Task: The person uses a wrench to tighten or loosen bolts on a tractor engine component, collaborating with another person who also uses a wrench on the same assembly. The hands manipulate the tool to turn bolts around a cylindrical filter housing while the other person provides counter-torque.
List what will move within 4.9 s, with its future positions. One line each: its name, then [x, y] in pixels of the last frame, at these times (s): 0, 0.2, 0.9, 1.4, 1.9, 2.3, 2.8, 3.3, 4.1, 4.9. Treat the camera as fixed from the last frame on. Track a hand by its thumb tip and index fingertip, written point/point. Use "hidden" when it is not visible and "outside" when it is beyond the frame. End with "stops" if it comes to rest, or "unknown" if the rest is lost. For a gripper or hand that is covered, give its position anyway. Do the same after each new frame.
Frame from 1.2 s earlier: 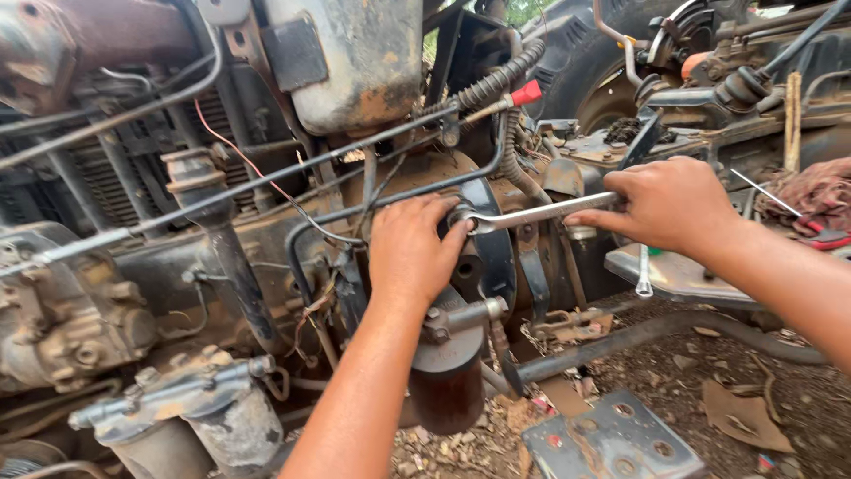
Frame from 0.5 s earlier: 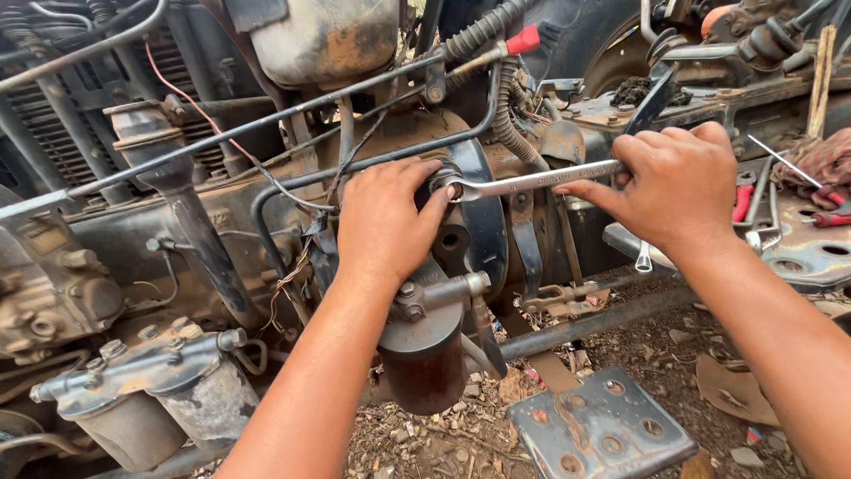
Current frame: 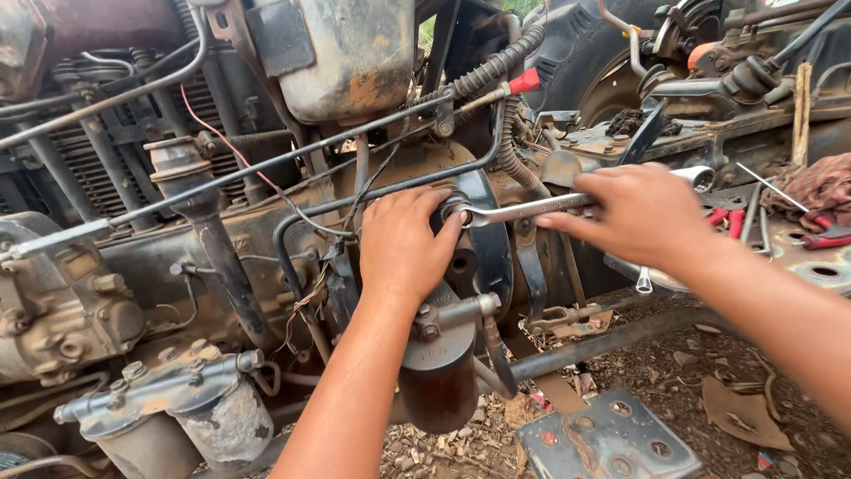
long silver ring wrench: [582, 200] [581, 195] [512, 198] [492, 175] [494, 169] [503, 166] [493, 172] [495, 173] [512, 173] [491, 170]
left hand: [459, 216]/[441, 192] [459, 208]/[440, 192] [375, 213]/[374, 228] [394, 250]/[381, 231] [390, 237]/[363, 233] [391, 238]/[370, 244] [386, 240]/[360, 246] [392, 236]/[371, 245] [392, 240]/[374, 253] [393, 243]/[375, 269]
right hand: [546, 225]/[598, 205] [538, 223]/[574, 202] [454, 214]/[506, 204] [447, 216]/[486, 177] [514, 193]/[567, 140] [512, 195]/[558, 132] [445, 216]/[485, 182] [446, 218]/[488, 177] [407, 83]/[488, 101] [478, 205]/[510, 163]

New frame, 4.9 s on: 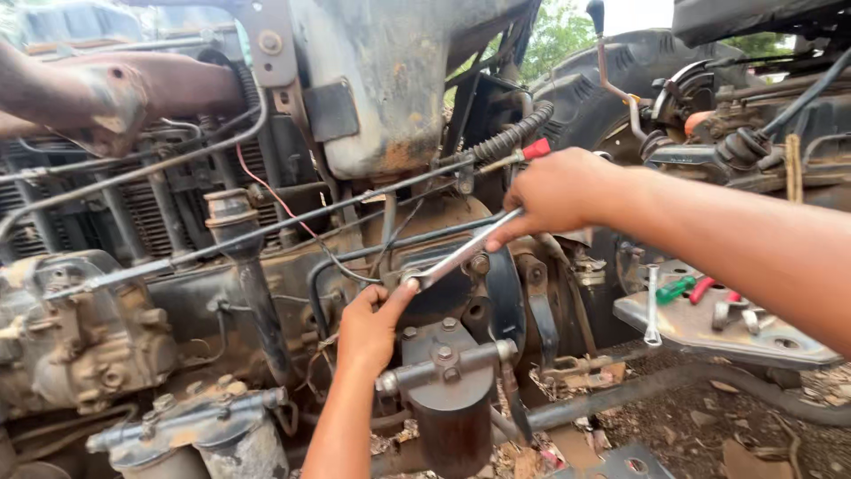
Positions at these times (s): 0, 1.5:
right hand: [493, 254]/[522, 216] [502, 230]/[564, 213]

